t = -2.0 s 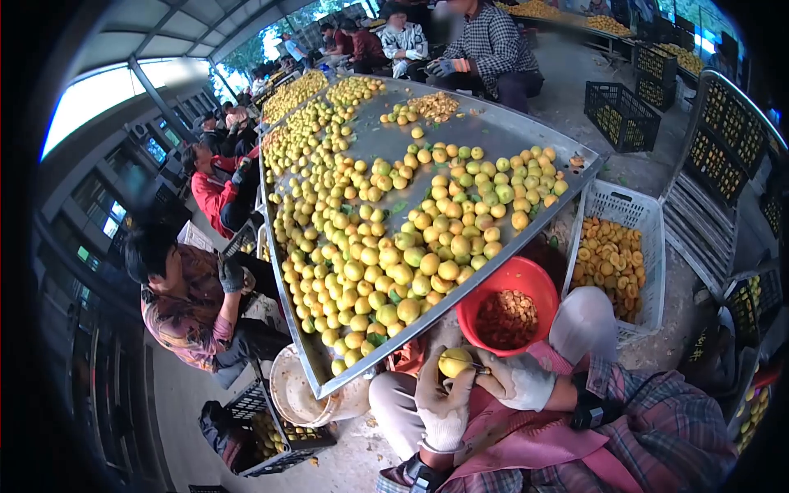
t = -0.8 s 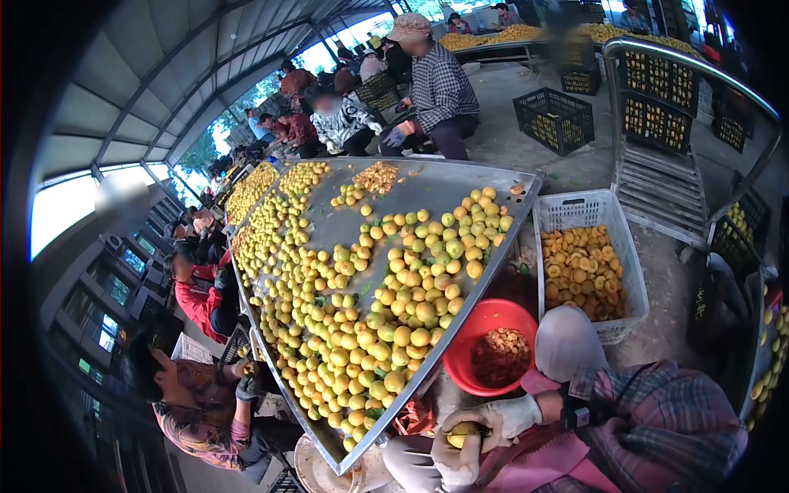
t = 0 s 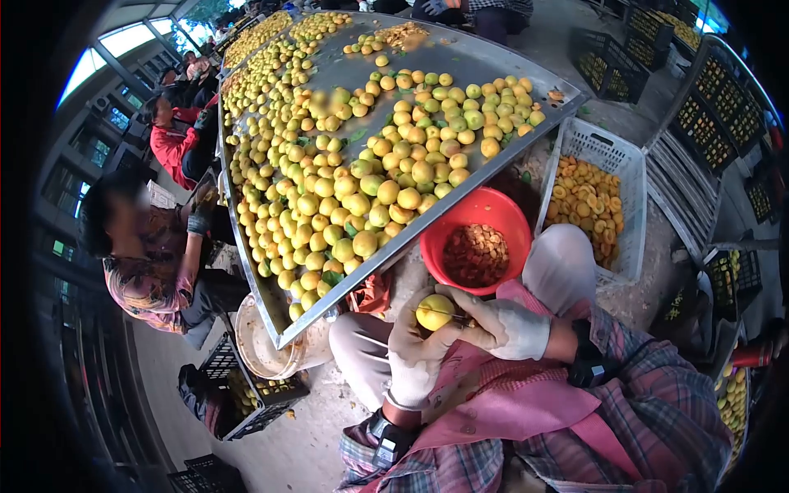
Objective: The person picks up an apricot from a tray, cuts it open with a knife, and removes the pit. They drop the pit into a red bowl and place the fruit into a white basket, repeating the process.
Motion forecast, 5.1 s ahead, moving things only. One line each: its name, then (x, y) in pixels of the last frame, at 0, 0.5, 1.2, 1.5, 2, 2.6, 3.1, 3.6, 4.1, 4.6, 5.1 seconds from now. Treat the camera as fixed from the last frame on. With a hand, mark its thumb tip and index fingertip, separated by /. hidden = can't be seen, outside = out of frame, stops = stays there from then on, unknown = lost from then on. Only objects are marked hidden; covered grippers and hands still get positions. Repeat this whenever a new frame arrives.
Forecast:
curved knife with red handle: (464, 319) (461, 316) (462, 313) (462, 322) (456, 328) (472, 339) (481, 320) (502, 258) (526, 258) (522, 268) (488, 271)
yellow apricot: (435, 312) (428, 305) (430, 306) (435, 316) (442, 322) (458, 336) (449, 311) (432, 319) (438, 331) (443, 341) (451, 336)
left hand: (458, 329)/(433, 292) (432, 319)/(425, 291) (439, 310)/(431, 294) (448, 315)/(441, 301) (457, 319)/(454, 303) (484, 345)/(472, 318) (462, 324)/(453, 299) (435, 331)/(431, 295) (416, 345)/(440, 305) (417, 356)/(462, 313) (434, 334)/(463, 316)
right hand: (456, 336)/(443, 284) (455, 330)/(442, 280) (452, 326)/(436, 277) (452, 328)/(423, 287) (450, 344)/(421, 312) (466, 364)/(429, 328) (469, 340)/(455, 286) (481, 277)/(457, 258) (479, 261)/(461, 256) (466, 307)/(453, 294) (440, 281)/(432, 287)

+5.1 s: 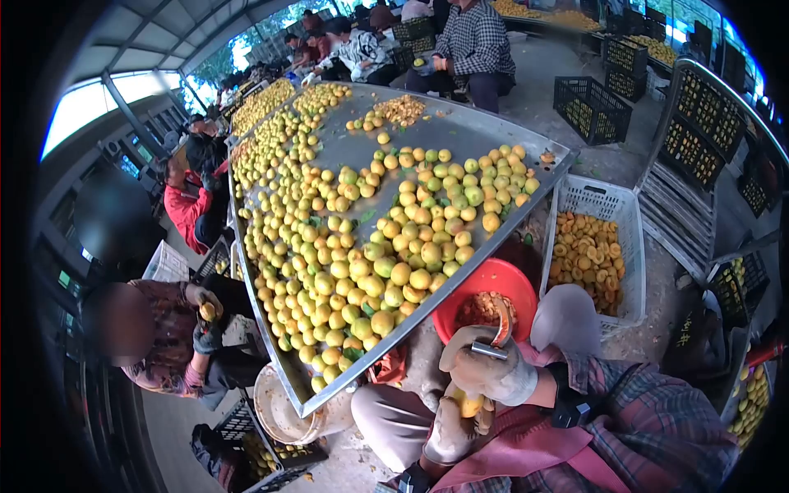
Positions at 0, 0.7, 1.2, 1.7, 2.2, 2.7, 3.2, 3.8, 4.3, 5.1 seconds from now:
curved knife with red handle: (494, 348) (458, 359) (459, 371) (459, 329) (446, 382) (452, 412) (494, 346) (455, 361) (454, 369) (463, 378)
yellow apricot: (467, 401) (453, 401) (455, 407) (453, 399) (446, 408) (445, 396) (445, 383) (436, 383) (438, 396) (442, 400)
left hand: (451, 400)/(477, 382) (459, 399)/(453, 384) (449, 395)/(460, 388) (454, 389)/(453, 382) (450, 401)/(451, 383) (448, 390)/(453, 371) (436, 381)/(439, 357) (467, 390)/(422, 359) (463, 395)/(437, 374) (449, 396)/(451, 380)
right hand: (455, 360)/(448, 365) (433, 377)/(427, 370) (430, 391)/(435, 390) (426, 339)/(422, 354) (426, 404)/(416, 394) (431, 424)/(428, 416) (455, 355)/(451, 344) (435, 378)/(434, 383) (439, 388)/(434, 398) (445, 391)/(437, 388)

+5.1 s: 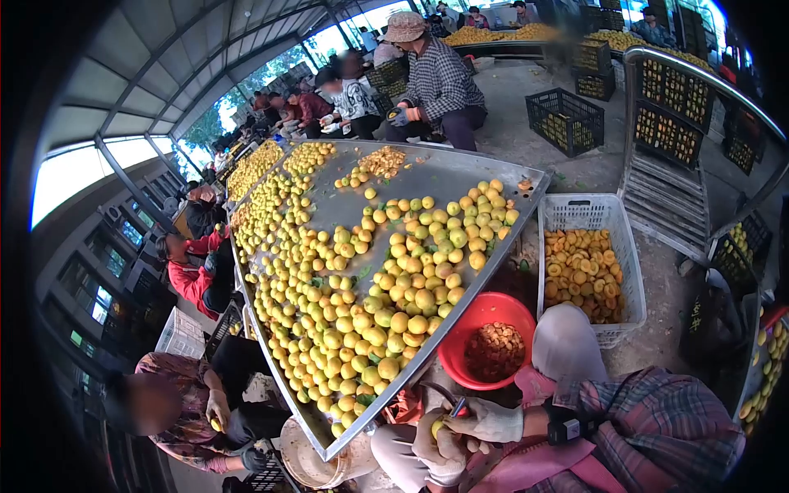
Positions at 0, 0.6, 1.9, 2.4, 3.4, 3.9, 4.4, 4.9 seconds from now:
curved knife with red handle: (459, 408) (465, 411) (460, 405) (468, 382) (518, 358) (611, 298) (501, 346) (487, 345)
yellow apricot: (440, 429) (446, 425) (448, 429) (430, 409) (483, 377) (482, 373) (480, 368) (450, 392)
apricot half: hidden hidden hidden (453, 406) (508, 377) (599, 282) hidden hidden
left hand: (442, 425)/(445, 411) (437, 425)/(442, 412) (451, 424)/(452, 412) (420, 407)/(431, 394) (464, 371)/(490, 370) (478, 379)/(488, 364) (483, 386)/(471, 359) (453, 394)/(453, 382)
right hand: (442, 422)/(438, 419) (448, 422)/(445, 417) (451, 420)/(452, 422) (455, 401)/(444, 401) (510, 375)/(499, 380) (606, 277)/(596, 276) (485, 364)/(479, 357) (469, 359)/(463, 361)

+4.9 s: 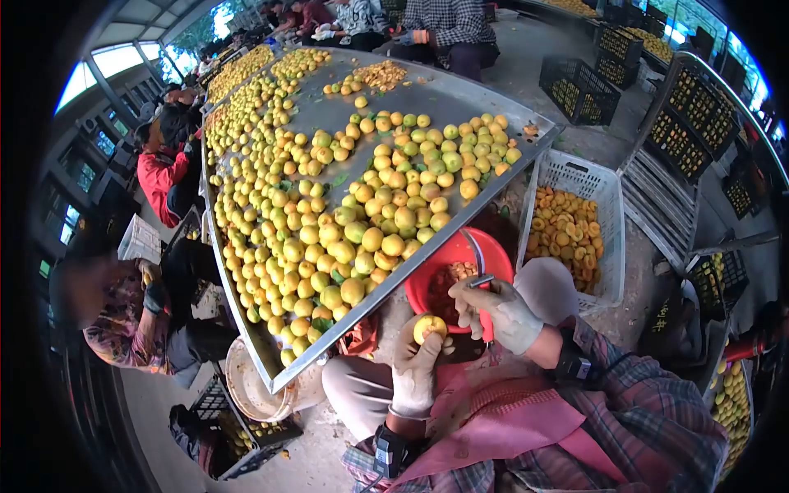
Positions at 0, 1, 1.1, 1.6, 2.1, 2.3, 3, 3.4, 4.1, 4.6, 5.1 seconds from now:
curved knife with red handle: (482, 282) (514, 283) (507, 297) (489, 313) (471, 309) (476, 293) (471, 325) (487, 319) (501, 314) (506, 321) (444, 334)
yellow apricot: (429, 330) (445, 347) (447, 349) (446, 356) (451, 363) (447, 356) (457, 379) (464, 381) (471, 387) (472, 387) (412, 353)
left hand: (434, 335)/(432, 319) (467, 346)/(456, 333) (473, 348)/(461, 336) (474, 354)/(460, 343) (475, 361)/(469, 351) (474, 358)/(470, 350) (442, 356)/(462, 358) (464, 368)/(473, 364) (485, 390)/(487, 375) (474, 378)/(486, 367) (401, 363)/(413, 341)
right hand: (460, 295)/(449, 296) (477, 282)/(485, 309) (469, 302)/(476, 311) (447, 332)/(454, 337) (439, 327)/(449, 341) (447, 301)/(460, 324) (429, 336)/(445, 349) (451, 335)/(467, 345) (479, 317)/(490, 349) (484, 334)/(494, 354) (423, 351)/(425, 343)

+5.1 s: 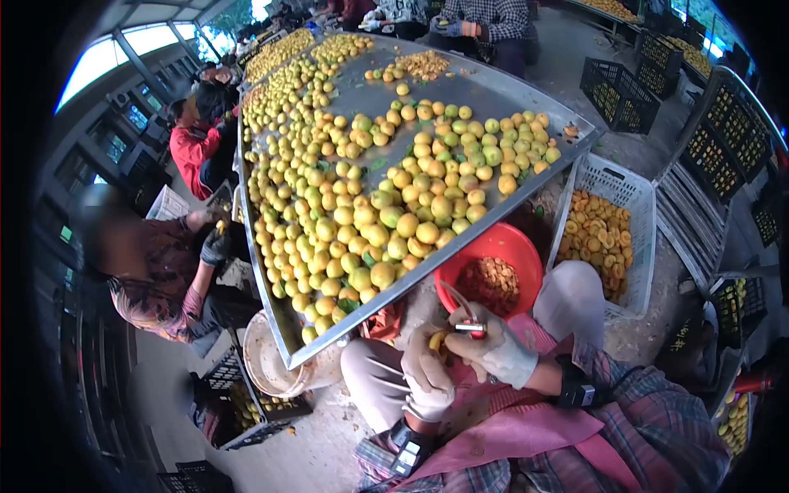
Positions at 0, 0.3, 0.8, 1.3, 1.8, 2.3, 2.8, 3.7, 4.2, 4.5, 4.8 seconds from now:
curved knife with red handle: (472, 325) (453, 330) (457, 331) (467, 328) (479, 322) (487, 301) (468, 320) (589, 248) (584, 249) (565, 250) (545, 244)
yellow apricot: (438, 341) (434, 339) (437, 342) (440, 344) (448, 343) (446, 347) (453, 335) (580, 223) hidden hidden hidden
left hand: (427, 350)/(440, 330) (438, 343)/(437, 324) (439, 335)/(455, 334) (419, 330)/(443, 327) (424, 332)/(442, 355) (427, 334)/(445, 358) (445, 329)/(465, 329) (445, 333)/(460, 330) (445, 337)/(456, 335) (440, 336)/(449, 333) (394, 326)/(403, 322)
right hand: (449, 340)/(453, 332) (438, 349)/(435, 336) (452, 354)/(441, 340) (457, 354)/(451, 350) (468, 350)/(456, 348) (471, 309)/(464, 301) (453, 333)/(448, 331) (586, 229)/(576, 227) (583, 232)/(581, 227) (563, 235)/(563, 230) (535, 237)/(529, 231)

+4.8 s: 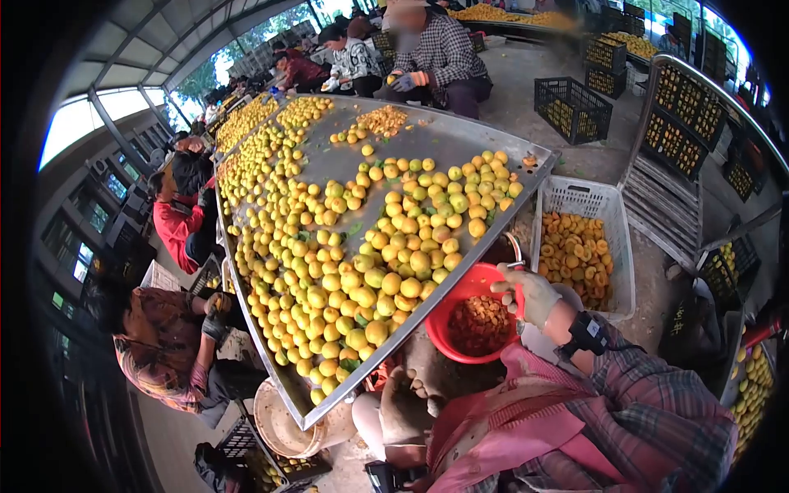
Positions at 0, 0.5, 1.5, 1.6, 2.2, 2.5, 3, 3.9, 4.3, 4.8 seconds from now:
curved knife with red handle: (518, 277) (489, 273) (407, 233) (407, 233) (407, 225) (421, 294) (441, 349) (666, 406) (657, 396) (736, 302)
yellow apricot: hidden hidden hidden hidden (404, 231) (408, 288) (422, 365) (433, 378) stops
left hand: (394, 376)/(402, 371) (379, 385)/(387, 380) (387, 375)/(384, 366) (395, 374)/(391, 364) (416, 382)/(410, 384) (401, 372)/(403, 369) (413, 374)/(421, 358) (419, 382)/(432, 372) (419, 381)/(433, 372) (417, 386)/(433, 390)
right hand: (507, 274)/(502, 269) (472, 276)/(469, 272) (408, 246)/(408, 240) (408, 249)/(408, 239) (404, 236)/(406, 217) (410, 314)/(407, 292) (432, 372)/(416, 344) (770, 344)/(765, 359) unknown

